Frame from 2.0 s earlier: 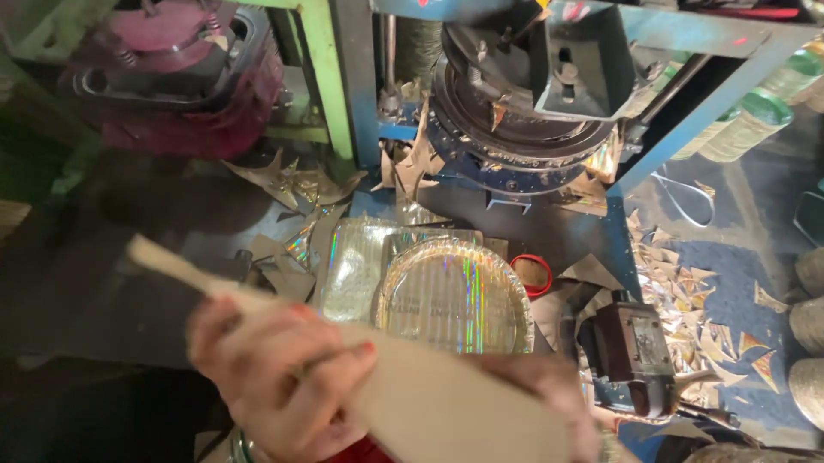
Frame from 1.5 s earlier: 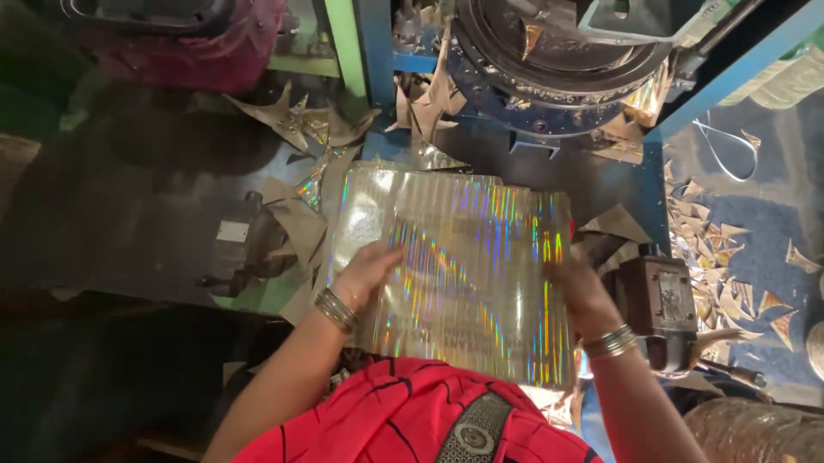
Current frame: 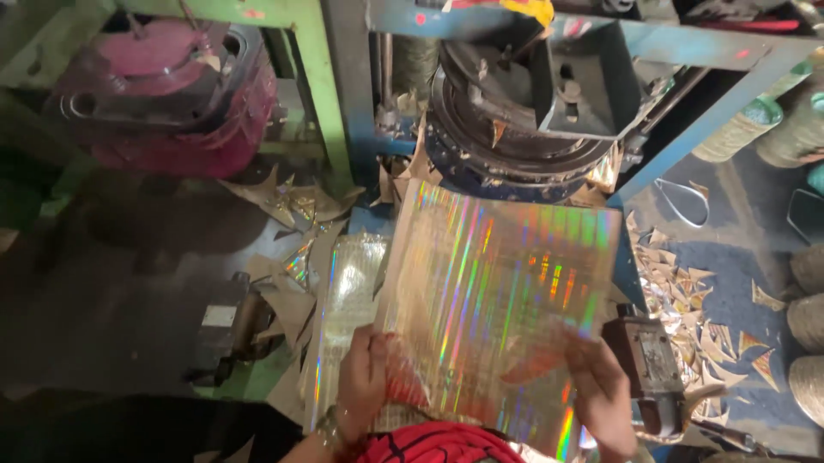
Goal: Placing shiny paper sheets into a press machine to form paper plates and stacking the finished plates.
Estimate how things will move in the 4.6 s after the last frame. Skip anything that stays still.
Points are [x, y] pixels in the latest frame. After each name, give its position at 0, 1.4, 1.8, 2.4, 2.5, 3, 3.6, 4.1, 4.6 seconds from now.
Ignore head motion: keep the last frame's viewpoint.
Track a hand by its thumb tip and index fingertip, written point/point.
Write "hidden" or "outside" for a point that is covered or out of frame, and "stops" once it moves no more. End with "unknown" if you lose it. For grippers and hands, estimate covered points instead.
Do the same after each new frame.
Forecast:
round gold paper plate: [464, 332] [464, 332] [476, 334] [629, 348] [703, 417] outside outside outside hidden
holographic gold paper sheets: [496, 315] [533, 137] [529, 141] hidden hidden hidden hidden hidden hidden
curved press lever handle: [706, 396] hidden [710, 403] hidden hidden hidden hidden hidden [687, 379]
left hand: [380, 335]/[382, 330] [429, 104]/[416, 103] [409, 270]/[395, 263] [525, 342]/[526, 322] [611, 408]/[609, 356] outside outside [457, 302]/[456, 285] [416, 255]/[412, 241]

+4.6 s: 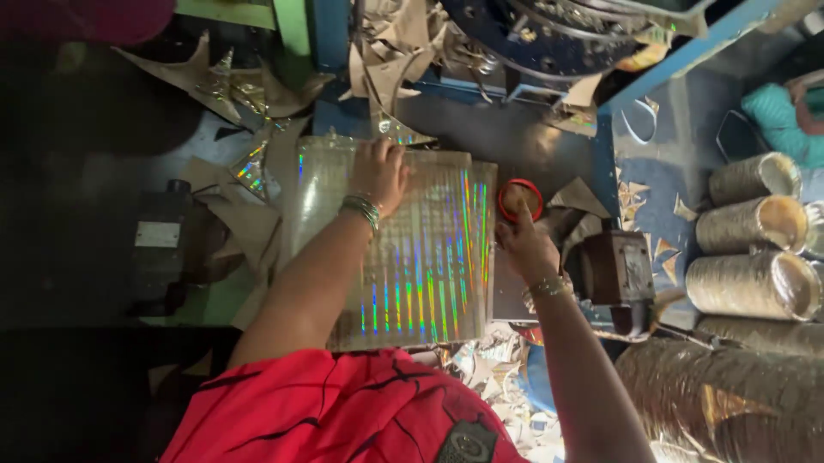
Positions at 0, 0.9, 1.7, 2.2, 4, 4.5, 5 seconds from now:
holographic gold paper sheets: [393, 251] [407, 247] [417, 241] [412, 241] [420, 249] stops
left hand: [405, 170]/[401, 154] [380, 170]/[387, 167] [374, 166]/[382, 155] [382, 168]/[385, 165] [393, 176]/[398, 160] [393, 176]/[399, 155] [391, 212]/[399, 207]
right hand: [502, 226]/[524, 200] [455, 186]/[459, 170] [459, 187]/[457, 178] [459, 196]/[453, 187] unknown

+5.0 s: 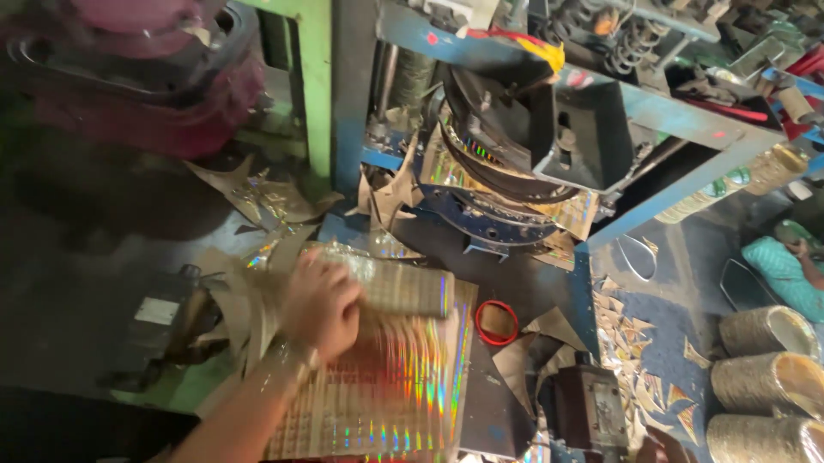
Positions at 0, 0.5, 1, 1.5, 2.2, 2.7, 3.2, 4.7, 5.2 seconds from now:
round gold paper plate: hidden hidden hidden [502, 242] [435, 381] stops
holographic gold paper sheets: [380, 341] [269, 430] [206, 423] [185, 436] [236, 401] [178, 432] [176, 442] [463, 276] [503, 271]
gold paper trimming: hidden [586, 214] [478, 306] hidden hidden hidden hidden hidden hidden
curved gold paper offcut: hidden hidden hidden hidden [448, 218] [441, 230] [400, 230] hidden hidden
left hand: [352, 302]/[358, 299] [210, 402]/[202, 409] [166, 419]/[153, 424] [164, 406]/[153, 421] [189, 390]/[166, 413] [140, 414]/[98, 428] [143, 436]/[120, 447] [336, 346]/[332, 335] [366, 260]/[372, 264]

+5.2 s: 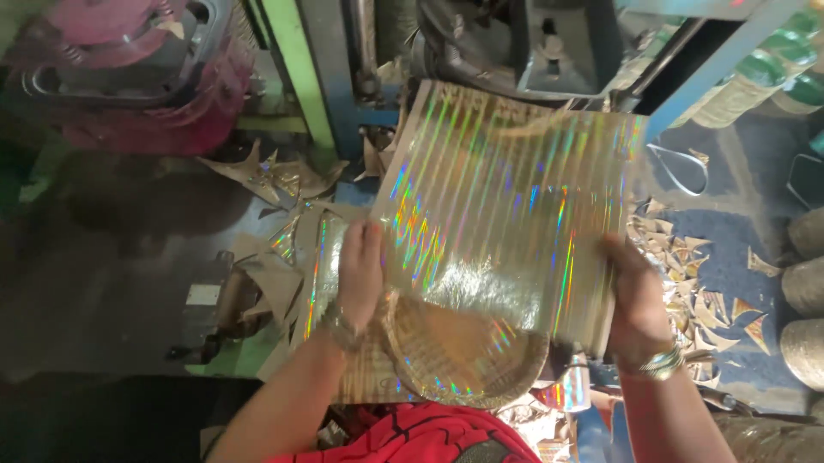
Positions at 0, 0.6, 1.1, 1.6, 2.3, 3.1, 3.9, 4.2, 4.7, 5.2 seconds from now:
round gold paper plate: [463, 354] [463, 354] [463, 354] [468, 320] [613, 345] hidden hidden hidden hidden hidden
holographic gold paper sheets: [509, 212] [518, 103] stops
holographic gold paper sheets: [328, 277] [328, 277] [328, 277] [328, 277] [328, 277] [328, 277] [328, 277] [328, 277] [328, 277] [355, 274]
curved press lever handle: [682, 360] [680, 357] [687, 366] [696, 377] hidden hidden [665, 346] stops
left hand: [372, 225]/[380, 228] [415, 81]/[411, 78] [403, 77]/[389, 78] [429, 255]/[419, 245] [537, 304]/[542, 252] [420, 276]/[398, 246] [415, 328]/[415, 310] [412, 318]/[411, 304] [407, 234]/[399, 214] [389, 234]/[394, 214]
right hand: [621, 268]/[604, 237] [687, 361]/[683, 350] unknown

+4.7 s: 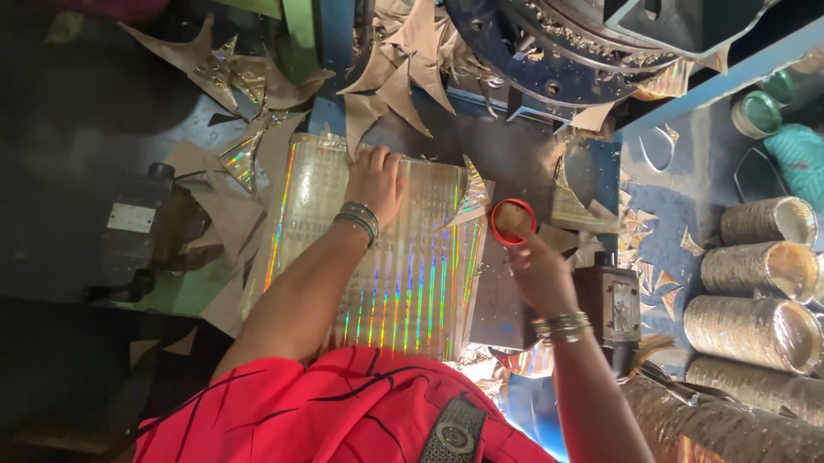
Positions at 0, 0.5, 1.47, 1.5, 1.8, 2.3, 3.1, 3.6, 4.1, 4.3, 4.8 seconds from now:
holographic gold paper sheets: [373, 251] [374, 256] [382, 260] [383, 261] [392, 258] [394, 257] [396, 260] [392, 258] [403, 256] [406, 252] [407, 260]
left hand: [403, 180]/[397, 155] [384, 178]/[394, 155] [375, 177]/[385, 162] [375, 178]/[384, 166] [369, 176]/[378, 170] [373, 177]/[378, 170] [373, 176]/[380, 167] [371, 177]/[377, 165] [390, 177]/[399, 164] stops
right hand: [511, 248]/[519, 232] [480, 196]/[479, 189] [455, 213]/[459, 182] [465, 205]/[470, 173] [444, 218]/[445, 207] [460, 198]/[451, 182] [456, 198]/[460, 177] [550, 287]/[546, 270] [679, 378]/[675, 365] [651, 398]/[650, 382] [686, 303]/[689, 290]

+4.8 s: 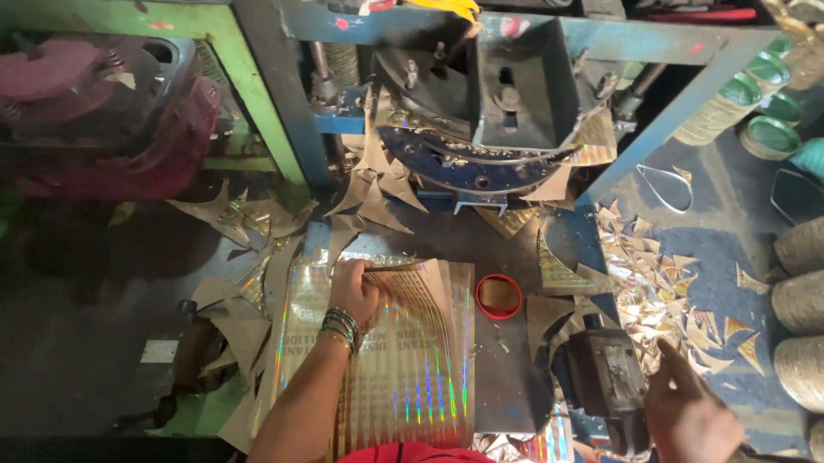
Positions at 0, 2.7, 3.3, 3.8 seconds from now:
holographic gold paper sheets: [399, 354] outside [410, 355] [458, 308]
left hand: [367, 284]/[371, 267] outside [315, 355]/[318, 355] [314, 348]/[322, 350]
right hand: [667, 360]/[669, 345] outside [493, 351]/[487, 350] [549, 330]/[540, 330]

